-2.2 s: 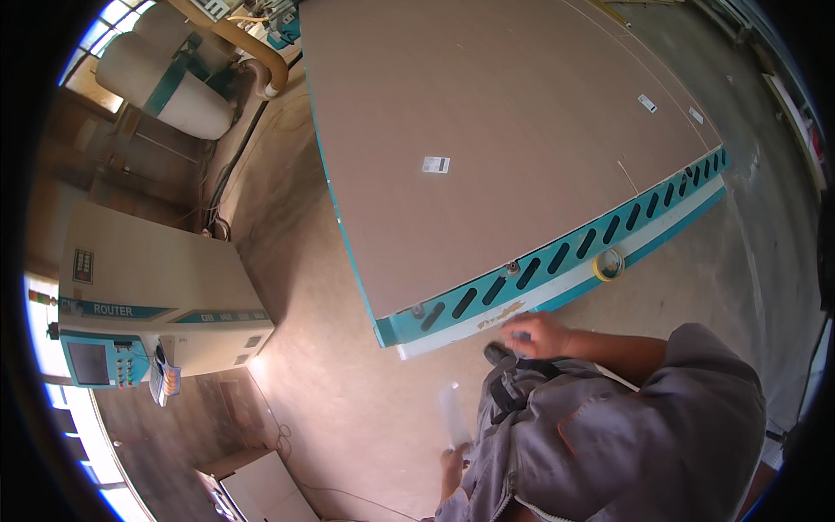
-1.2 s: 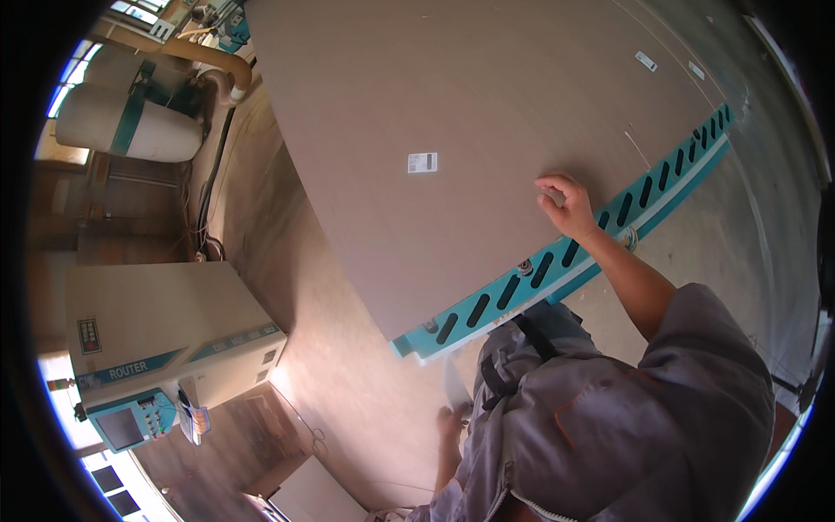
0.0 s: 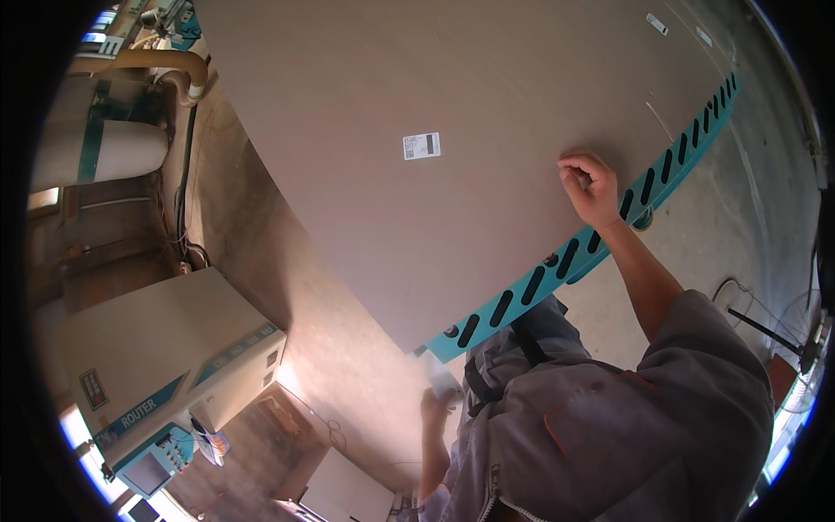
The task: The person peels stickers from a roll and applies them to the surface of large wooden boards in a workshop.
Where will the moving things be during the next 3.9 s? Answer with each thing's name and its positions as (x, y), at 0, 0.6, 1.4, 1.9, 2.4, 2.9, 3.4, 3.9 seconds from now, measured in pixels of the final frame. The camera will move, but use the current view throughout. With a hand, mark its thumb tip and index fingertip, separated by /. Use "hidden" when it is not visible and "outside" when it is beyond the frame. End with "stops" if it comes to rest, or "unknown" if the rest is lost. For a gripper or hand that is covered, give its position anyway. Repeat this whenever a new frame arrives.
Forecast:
roll of white label stickers: (445, 389) (444, 432) (475, 401) (550, 376) (646, 354) (731, 320) (796, 337) (804, 339)
left hand: (452, 391)/(447, 392) (449, 428)/(443, 428) (482, 399)/(473, 396) (562, 378)/(551, 366) (650, 326)/(647, 315) (731, 324)/(731, 317) (797, 340)/(797, 330) (806, 338)/(804, 331)
right hand: (566, 171)/(565, 165) (534, 319)/(539, 293) (707, 451)/(721, 440) unknown

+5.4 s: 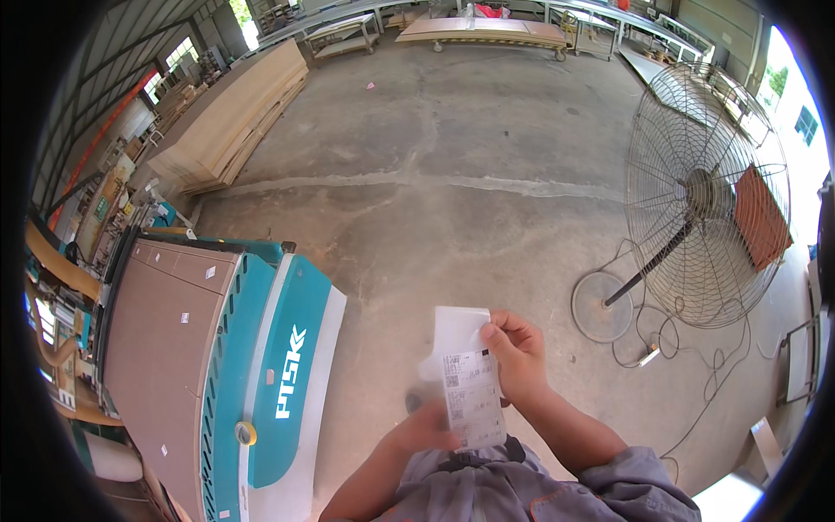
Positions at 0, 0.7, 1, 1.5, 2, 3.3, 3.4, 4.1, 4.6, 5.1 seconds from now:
roll of white label stickers: (472, 398) (470, 389) (473, 386) (473, 381) (451, 392) (462, 367) (464, 367) (465, 378) (462, 358) (498, 343)
left hand: (463, 441)/(490, 394) (466, 432)/(485, 425) (451, 424)/(482, 418) (451, 423)/(477, 424) (441, 401)/(473, 395) (425, 386)/(464, 380) (426, 386)/(464, 381) (448, 391)/(480, 393) (440, 356)/(483, 347) (440, 351)/(475, 348)
right hand: (482, 329)/(476, 334) (518, 289)/(512, 287) (527, 282)/(523, 277) (538, 262)/(532, 259) (498, 322)/(471, 319) (558, 300)/(500, 289) (571, 288)/(509, 276) (512, 267)/(506, 250) (501, 371)/(489, 348) (518, 355)/(505, 322)

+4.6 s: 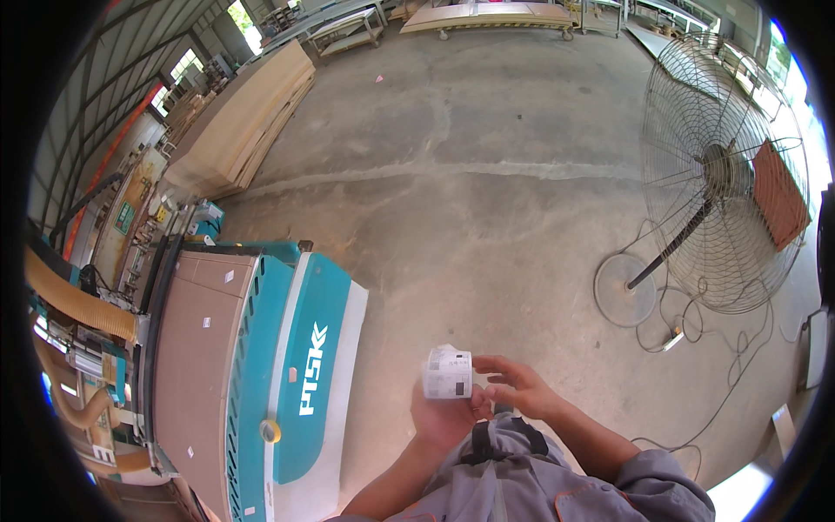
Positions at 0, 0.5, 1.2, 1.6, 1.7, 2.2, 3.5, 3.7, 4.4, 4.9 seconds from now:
roll of white label stickers: (447, 376) (480, 365) (380, 420) outside outside outside outside outside outside outside
left hand: (427, 373)/(467, 366) (422, 373)/(460, 367) (286, 504)/(298, 493) outside outside outside outside outside outside outside
right hand: (486, 388)/(479, 362) (497, 378)/(489, 343) (401, 437)/(384, 387) outside/(324, 509) outside outside outside outside outside outside

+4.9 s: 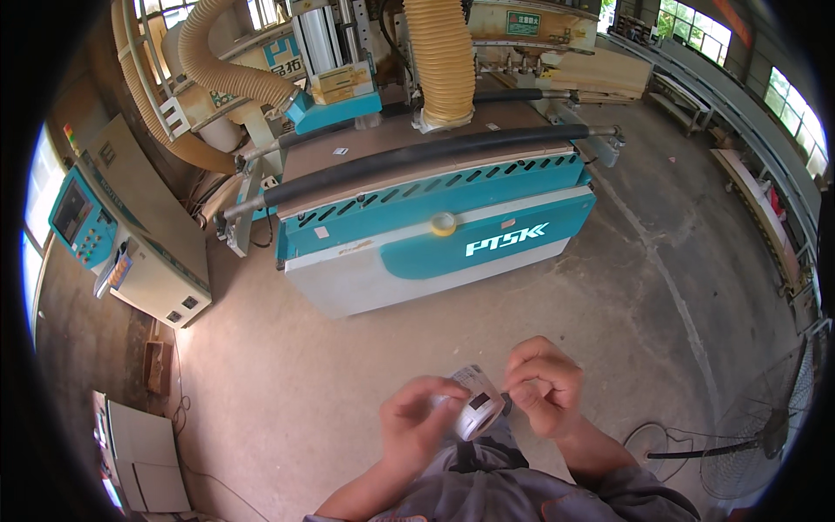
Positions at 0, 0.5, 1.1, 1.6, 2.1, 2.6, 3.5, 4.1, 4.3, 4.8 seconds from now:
roll of white label stickers: (475, 403) (472, 391) (454, 359) (463, 341) (455, 327) (436, 306) (396, 246) (476, 468) outside outside
left hand: (456, 402)/(448, 384) (451, 382)/(450, 373) (460, 377)/(473, 374) (465, 362)/(481, 351) (439, 328)/(443, 310) (425, 303)/(423, 298) (409, 269)/(406, 257) (471, 423)/(469, 415) (497, 494)/(497, 490) outside
right hand: (512, 380)/(508, 376) (496, 374)/(494, 368) (496, 368)/(494, 367) (499, 343)/(500, 343) (481, 301)/(480, 295) (456, 292)/(463, 285) (414, 270)/(421, 266) (471, 429)/(478, 429) (502, 504)/(504, 504) outside

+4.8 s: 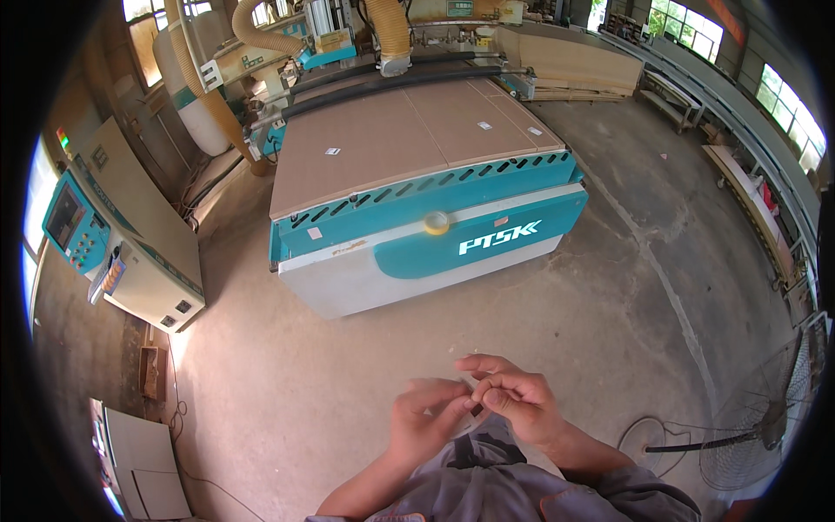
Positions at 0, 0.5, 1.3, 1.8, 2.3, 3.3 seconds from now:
roll of white label stickers: (475, 412) outside outside (582, 487) (680, 363) (699, 219)
left hand: (472, 399)/(468, 394) outside outside/(540, 520) (579, 479)/(583, 472) (677, 364)/(675, 367) (698, 224)/(694, 192)
right hand: (483, 397)/(475, 402) outside outside (593, 475)/(591, 475) (685, 379)/(686, 376) (702, 231)/(696, 231)

